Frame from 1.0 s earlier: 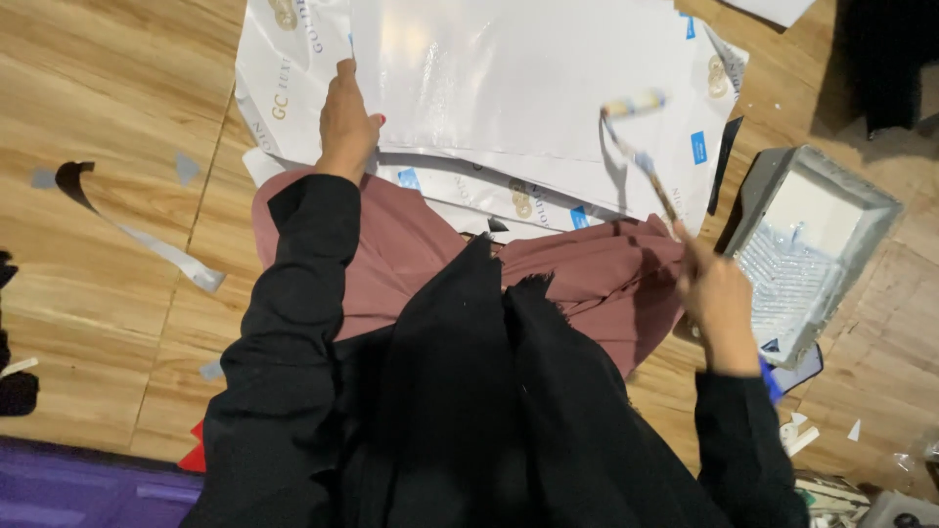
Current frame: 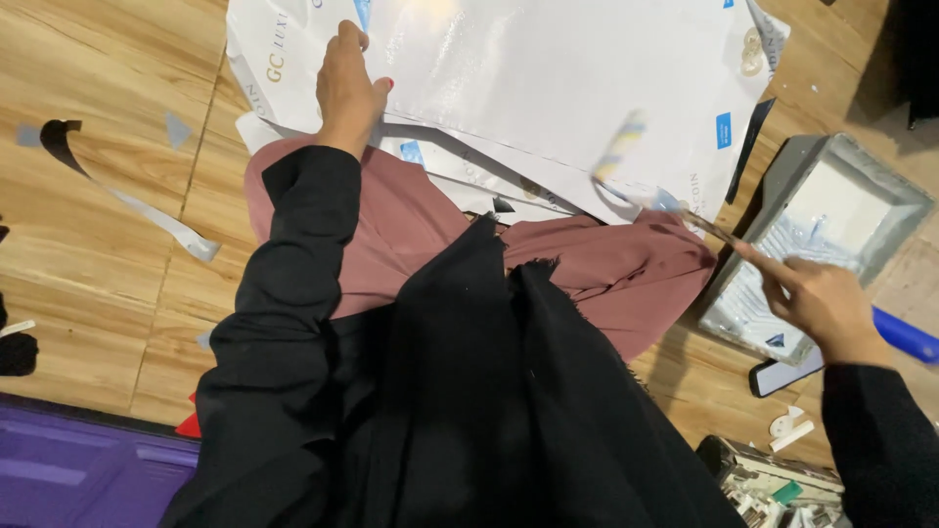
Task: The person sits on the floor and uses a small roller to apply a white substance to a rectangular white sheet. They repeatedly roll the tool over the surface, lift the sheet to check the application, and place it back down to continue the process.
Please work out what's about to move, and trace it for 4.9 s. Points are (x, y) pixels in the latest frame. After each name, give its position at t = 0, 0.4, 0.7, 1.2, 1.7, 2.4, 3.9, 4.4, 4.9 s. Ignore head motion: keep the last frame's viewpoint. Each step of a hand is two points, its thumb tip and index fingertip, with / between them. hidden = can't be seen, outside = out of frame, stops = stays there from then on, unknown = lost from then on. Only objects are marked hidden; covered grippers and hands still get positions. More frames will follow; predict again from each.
small paint roller with blue handle: (726, 238) (545, 121) (522, 123) (460, 130) (547, 71) (539, 20) (713, 211) (694, 121) (755, 166)
rectangular white sheet: (525, 66) (514, 52) (508, 50) (505, 46) (513, 29) (523, 17) (530, 49) (524, 24) (492, 29)
left hand: (384, 81)/(362, 48) (355, 87)/(365, 49) (350, 83)/(332, 36) (218, 43)/(229, 37) (374, 74)/(368, 48) (374, 75)/(359, 54) (368, 79)/(355, 59) (354, 83)/(353, 65) (326, 69)/(312, 26)
right hand: (768, 271)/(736, 239) (608, 158)/(564, 127) (589, 156)/(539, 131) (537, 176)/(488, 141) (607, 116)/(564, 77) (608, 64)/(562, 33) (761, 259)/(727, 216) (734, 169)/(708, 132) (801, 220)/(774, 180)

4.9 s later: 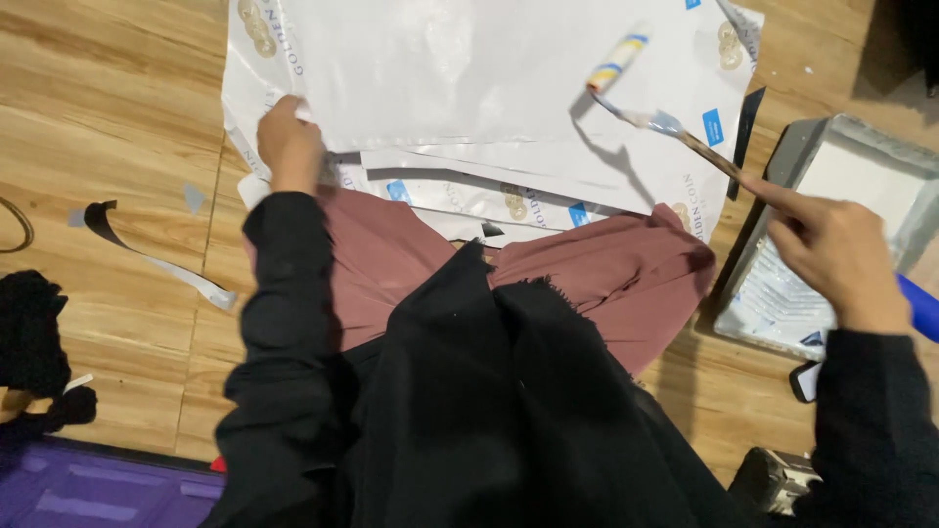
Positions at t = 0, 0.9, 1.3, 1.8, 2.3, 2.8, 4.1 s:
small paint roller with blue handle: (725, 167) (676, 126) (690, 133) (675, 160) (674, 209) (615, 220) (523, 202)
left hand: (311, 128)/(293, 93) (506, 141)/(509, 139) (505, 142)/(508, 139) (501, 132)/(506, 139) (501, 146)/(506, 137) (454, 142)/(472, 109) (296, 126)/(304, 104)
right hand: (781, 217)/(747, 179) (715, 164)/(681, 125) (722, 181)/(700, 141) (701, 214)/(686, 173) (697, 277)/(684, 230) (659, 276)/(634, 231) (570, 246)/(542, 205)

